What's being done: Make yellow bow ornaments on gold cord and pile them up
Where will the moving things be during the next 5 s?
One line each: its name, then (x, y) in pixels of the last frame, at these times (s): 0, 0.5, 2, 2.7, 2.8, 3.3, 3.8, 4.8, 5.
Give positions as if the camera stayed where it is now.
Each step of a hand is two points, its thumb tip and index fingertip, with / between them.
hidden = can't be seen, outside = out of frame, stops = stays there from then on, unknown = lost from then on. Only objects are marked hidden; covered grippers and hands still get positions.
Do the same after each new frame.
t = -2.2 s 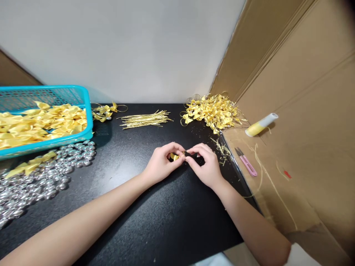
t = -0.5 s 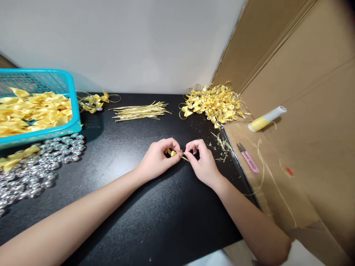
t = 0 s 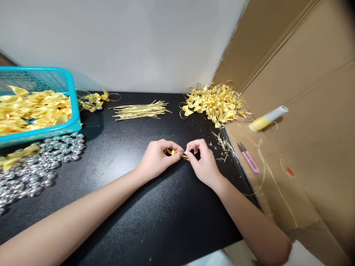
yellow ribbon bow ornament with gold cord loop: (174, 152) (175, 153) (183, 150) (181, 155) (181, 155) (182, 157) stops
left hand: (181, 154)/(183, 155) (183, 153)/(183, 157) (188, 152)/(185, 153) (182, 153)/(184, 149) stops
right hand: (188, 152)/(190, 151) (188, 152)/(189, 151) (185, 151)/(183, 154) (186, 152)/(185, 157) (186, 152)/(185, 157) (187, 153)/(186, 157) (187, 154)/(188, 159) (192, 154)/(192, 156) (196, 152)/(192, 151)

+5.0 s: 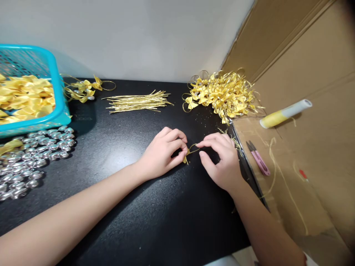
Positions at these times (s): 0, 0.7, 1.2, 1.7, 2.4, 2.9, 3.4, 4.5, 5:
left hand: (187, 151)/(185, 154) (188, 151)/(187, 156) (186, 151)/(186, 155) (185, 145)/(185, 150) (187, 152)/(188, 149) (189, 152)/(189, 149) (188, 147)/(187, 148) (191, 146)/(196, 133) (189, 142)/(196, 134)
right hand: (201, 151)/(197, 151) (185, 156)/(189, 156) (188, 151)/(185, 156) (192, 150)/(191, 154) (194, 148)/(191, 148) (194, 148)/(191, 147) (194, 147)/(191, 147) (195, 144)/(191, 143) (193, 141)/(190, 140)

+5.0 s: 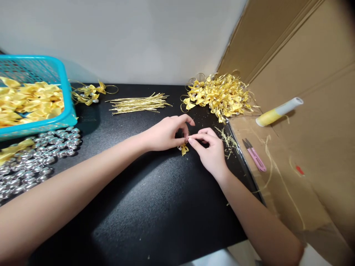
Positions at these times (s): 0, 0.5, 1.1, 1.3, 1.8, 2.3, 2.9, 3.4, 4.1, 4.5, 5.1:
pink thread snips: (255, 156) (255, 156) (255, 156) (255, 156) (255, 156) (255, 156) (252, 155) (214, 150) (200, 150) stops
left hand: (186, 140)/(192, 132) (189, 140)/(195, 127) (187, 142)/(192, 131) (186, 143)/(191, 133) (186, 143)/(186, 136) (190, 144)/(189, 145) stops
right hand: (190, 139)/(187, 138) (190, 138)/(188, 137) (192, 137)/(190, 140) (193, 136)/(192, 139) (195, 135)/(194, 139) (196, 139)/(194, 137) (250, 157)/(252, 159) (220, 154)/(216, 153) (200, 150)/(206, 160) stops

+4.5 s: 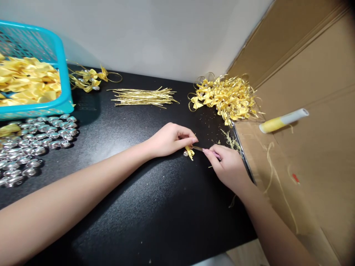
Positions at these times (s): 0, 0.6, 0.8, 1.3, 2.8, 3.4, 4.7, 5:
yellow ribbon bow ornament with gold cord loop: (189, 151) (189, 151) (190, 152) (191, 139) (187, 152) (188, 155) (190, 154) (199, 145)
pink thread snips: (207, 151) (208, 150) (215, 150) (258, 155) (261, 158) (265, 163) stops
left hand: (197, 141)/(196, 145) (197, 141)/(195, 146) (197, 141)/(196, 147) (205, 129)/(201, 137) (239, 136)/(223, 135) (193, 149)/(188, 151) (195, 143)/(190, 151) (196, 145)/(193, 146)
right hand: (205, 150)/(212, 162) (206, 149)/(212, 162) (216, 149)/(216, 156) (253, 156)/(250, 155) (256, 157)/(257, 159) (196, 155)/(194, 151) (201, 155)/(199, 158) (204, 155)/(208, 159)

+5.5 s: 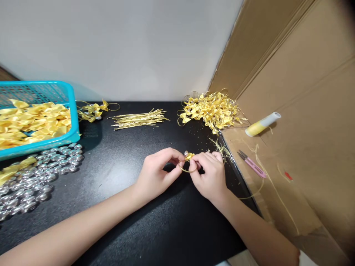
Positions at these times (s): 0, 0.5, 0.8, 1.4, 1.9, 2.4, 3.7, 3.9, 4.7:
yellow ribbon bow ornament with gold cord loop: (189, 157) (187, 158) (188, 160) (187, 162) (186, 162) (184, 164) (186, 160) stops
pink thread snips: (252, 164) (252, 164) (252, 164) (252, 164) (252, 164) (252, 164) (250, 160) (253, 163) (204, 162)
left hand: (185, 163)/(183, 163) (184, 164)/(184, 164) (185, 166)/(185, 167) (186, 166)/(184, 166) (185, 165)/(181, 165) (186, 160)/(180, 170) (183, 159)/(185, 167) (183, 158)/(186, 167) (186, 158)/(189, 168)
right hand: (192, 160)/(192, 168) (193, 162)/(191, 167) (193, 162)/(194, 172) (191, 164)/(192, 170) (193, 164)/(194, 171) (190, 163)/(193, 173) (244, 156)/(253, 159) (250, 163)/(255, 166) (205, 162)/(198, 167)

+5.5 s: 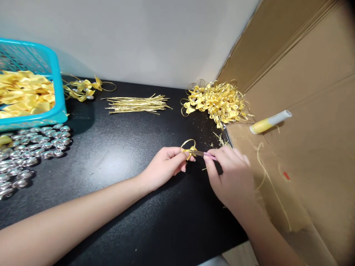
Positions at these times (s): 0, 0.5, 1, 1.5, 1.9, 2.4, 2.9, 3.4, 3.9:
yellow ribbon bow ornament with gold cord loop: (190, 151) (190, 152) (190, 152) (191, 151) (189, 151) (188, 161) (183, 156) (202, 107) (197, 99)
pink thread snips: (207, 155) (207, 155) (207, 155) (246, 150) (254, 158) (266, 166) (266, 166) hidden hidden
left hand: (191, 153)/(194, 162) (191, 153)/(195, 162) (190, 153)/(195, 163) (190, 153)/(194, 163) (187, 152)/(182, 165) (189, 164)/(177, 175) (186, 156)/(178, 167) (184, 150)/(177, 165) (185, 151)/(178, 165)
right hand: (208, 156)/(206, 158) (207, 156)/(206, 157) (207, 156)/(206, 159) (246, 152)/(242, 151) (251, 157)/(253, 158) (195, 153)/(195, 167) (176, 162)/(182, 173) (199, 96)/(199, 96) (195, 78)/(196, 79)

